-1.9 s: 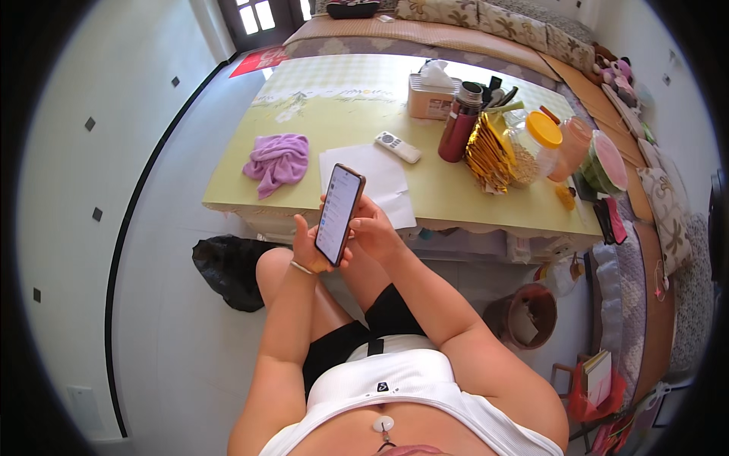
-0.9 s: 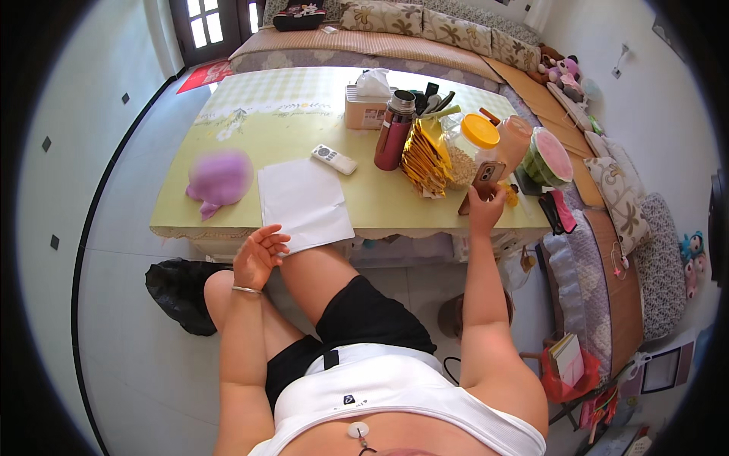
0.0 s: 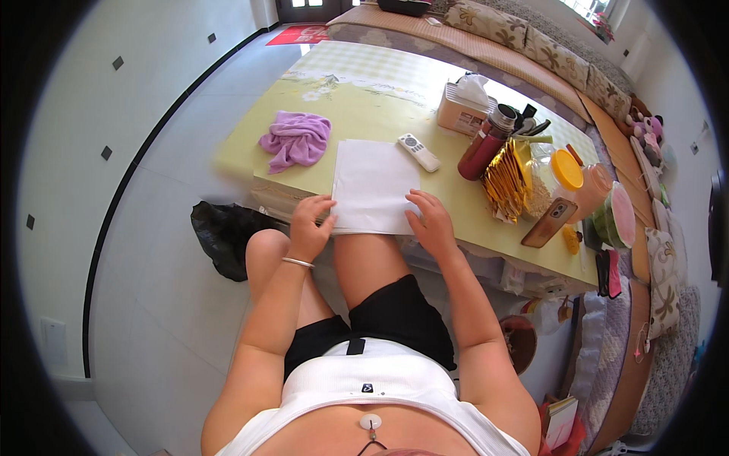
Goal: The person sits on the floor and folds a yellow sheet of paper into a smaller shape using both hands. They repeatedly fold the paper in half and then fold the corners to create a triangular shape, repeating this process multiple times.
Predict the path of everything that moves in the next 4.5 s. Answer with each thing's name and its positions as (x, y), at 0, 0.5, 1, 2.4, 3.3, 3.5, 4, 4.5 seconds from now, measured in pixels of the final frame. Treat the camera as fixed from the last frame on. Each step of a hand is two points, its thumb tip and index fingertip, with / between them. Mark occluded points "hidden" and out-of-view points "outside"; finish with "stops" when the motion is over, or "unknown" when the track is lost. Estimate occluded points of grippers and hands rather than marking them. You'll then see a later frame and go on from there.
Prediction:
gold foil paper sheet with white back: (377, 187) (372, 183) (378, 166) (377, 173) (384, 173) (384, 174) stops
left hand: (333, 216)/(332, 201) (340, 236)/(344, 216) (346, 220)/(346, 203) (346, 187)/(340, 183) (367, 196)/(364, 179) (346, 200)/(342, 184) (345, 182)/(346, 174) (345, 177)/(345, 177)
right hand: (408, 214)/(410, 197) (419, 234)/(410, 214) (422, 210)/(418, 208) (411, 174)/(422, 184) (370, 224)/(377, 190) (405, 223)/(415, 194) (414, 181)/(424, 169) (418, 175)/(418, 180)

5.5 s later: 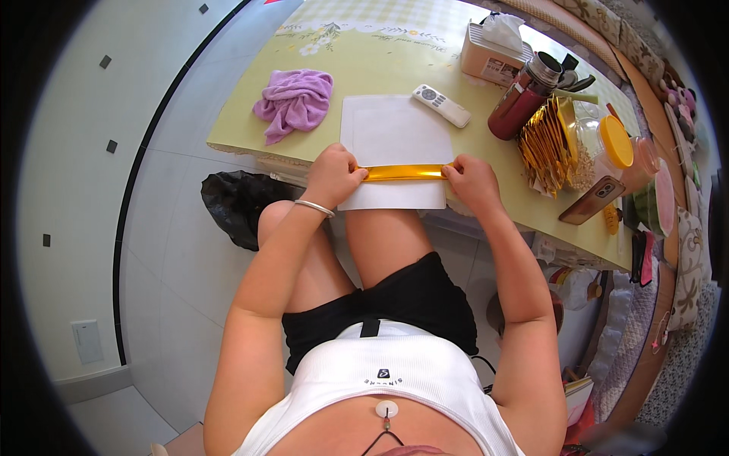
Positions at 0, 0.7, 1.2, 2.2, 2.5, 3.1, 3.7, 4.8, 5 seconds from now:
gold foil paper sheet with white back: (401, 168) (394, 167) (403, 169) (408, 160) (398, 153) (395, 180) (402, 162) (399, 157) (396, 156)
left hand: (364, 173)/(353, 173) (366, 170)/(360, 161) (366, 189)/(384, 170) (385, 178)/(384, 177) (376, 170)/(372, 173) (378, 157)/(387, 153) (376, 188)/(376, 182) (379, 157)/(369, 136) (418, 200)/(404, 156)
right hand: (445, 169)/(452, 174) (430, 183)/(418, 167) (428, 198)/(429, 169) (432, 182)/(436, 173) (421, 171)/(422, 163) (434, 189)/(424, 182) (424, 194)/(427, 188) (429, 140)/(438, 145) (430, 140)/(439, 145)

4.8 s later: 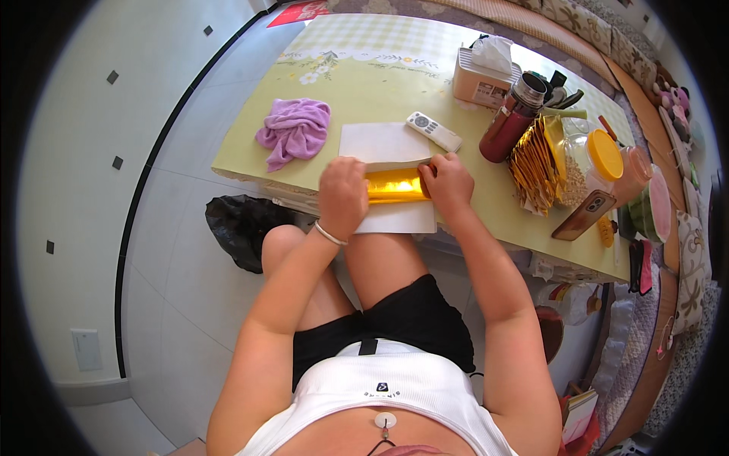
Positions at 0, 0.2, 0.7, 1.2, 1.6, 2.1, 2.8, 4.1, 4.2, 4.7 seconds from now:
gold foil paper sheet with white back: (394, 184) (390, 182) (390, 182) (389, 180) (393, 184) (393, 170) (387, 162) (386, 178) (390, 186) (394, 182)
left hand: (374, 184)/(365, 164) (412, 225)/(399, 182) (409, 226)/(394, 182) (409, 226)/(396, 181) (379, 226)/(372, 179) (390, 200)/(389, 196) (404, 187)/(397, 188) (364, 202)/(364, 191) (362, 209)/(367, 198) (366, 207)/(384, 196)
right hand: (423, 166)/(432, 170) (423, 165)/(432, 170) (422, 163)/(432, 167) (418, 168)/(430, 150) (416, 215)/(420, 182) (421, 208)/(421, 197) (421, 182)/(425, 179) (408, 225)/(396, 200) (421, 212)/(412, 200) (407, 217)/(397, 208)

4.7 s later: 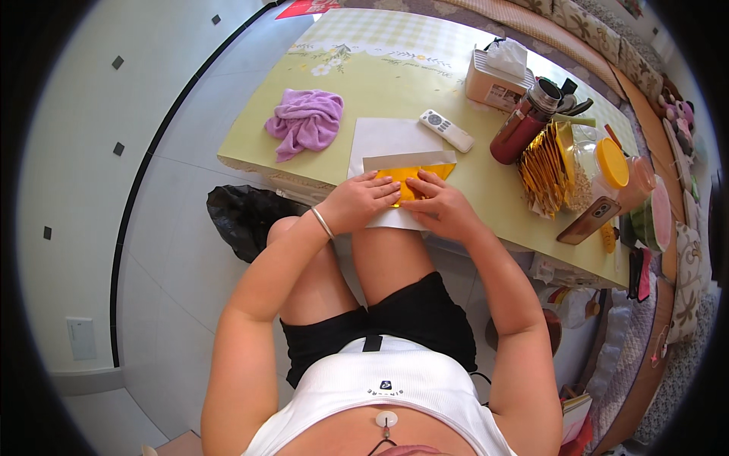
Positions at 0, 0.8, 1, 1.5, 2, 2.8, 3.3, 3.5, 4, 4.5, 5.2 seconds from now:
gold foil paper sheet with white back: (406, 178) (399, 179) (398, 179) (399, 177) (402, 173) (403, 173) (404, 178) (410, 179) (412, 187) (413, 193) (410, 199)
left hand: (376, 202)/(395, 191) (370, 215)/(381, 197) (378, 235)/(385, 200) (358, 209)/(377, 186) (378, 177)/(377, 169) (383, 174)/(381, 167) (391, 177)/(385, 174) (391, 169)/(390, 152) (397, 183)/(403, 171) (380, 201)/(385, 181) (374, 198)/(379, 186)
right hand: (417, 214)/(408, 204) (396, 208)/(402, 199) (399, 207)/(403, 198) (400, 203)/(406, 195) (400, 191)/(408, 190) (403, 187)/(400, 170) (415, 181)/(413, 160) (433, 171)/(433, 142) (423, 186)/(415, 166) (446, 197)/(443, 174) (449, 206)/(449, 195)

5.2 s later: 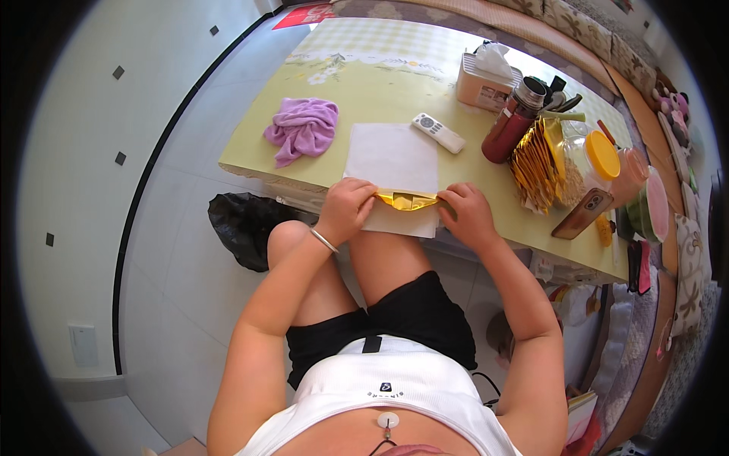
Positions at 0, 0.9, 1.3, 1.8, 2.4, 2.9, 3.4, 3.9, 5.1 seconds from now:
gold foil paper sheet with white back: (406, 201) (388, 187) (372, 212) (373, 242) (380, 257) (379, 256) (390, 253) (387, 252) (531, 167)
left hand: (371, 200)/(375, 189) (339, 190)/(342, 184) (325, 224)/(323, 210) (327, 256)/(327, 247) (344, 267)/(348, 260) (331, 256)/(348, 255) (344, 272)/(348, 260) (336, 264)/(348, 261) (390, 271)/(397, 265)
right hand: (444, 207)/(443, 196) (433, 207)/(430, 201) (420, 229)/(416, 215) (416, 249)/(415, 244) (424, 259)/(423, 257) (428, 259)/(426, 257) (433, 260)/(432, 258) (432, 260)/(430, 258) (542, 180)/(542, 166)

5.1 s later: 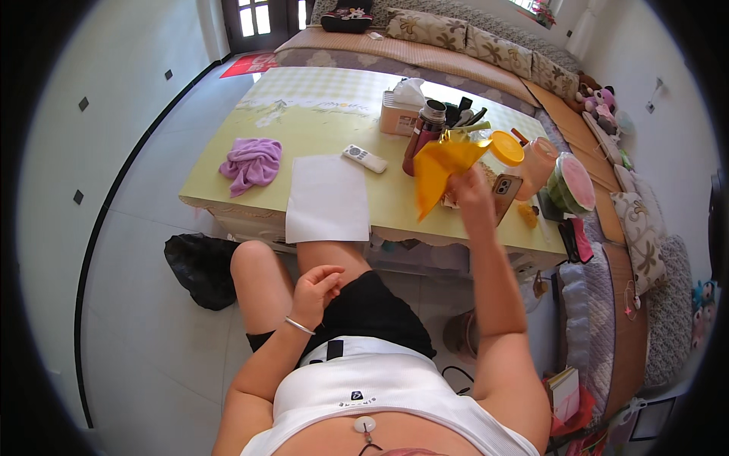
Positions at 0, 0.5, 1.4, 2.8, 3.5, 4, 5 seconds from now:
gold foil paper sheet with white back: (441, 168) (459, 132) (457, 152) stops
left hand: (336, 273)/(342, 269) (312, 273)/(316, 270) (299, 242)/(297, 229) (314, 224)/(302, 213) (311, 226)/(304, 219) stops
right hand: (451, 175)/(450, 165) (476, 133)/(485, 115) (409, 174)/(406, 164) (360, 213)/(361, 194) stops

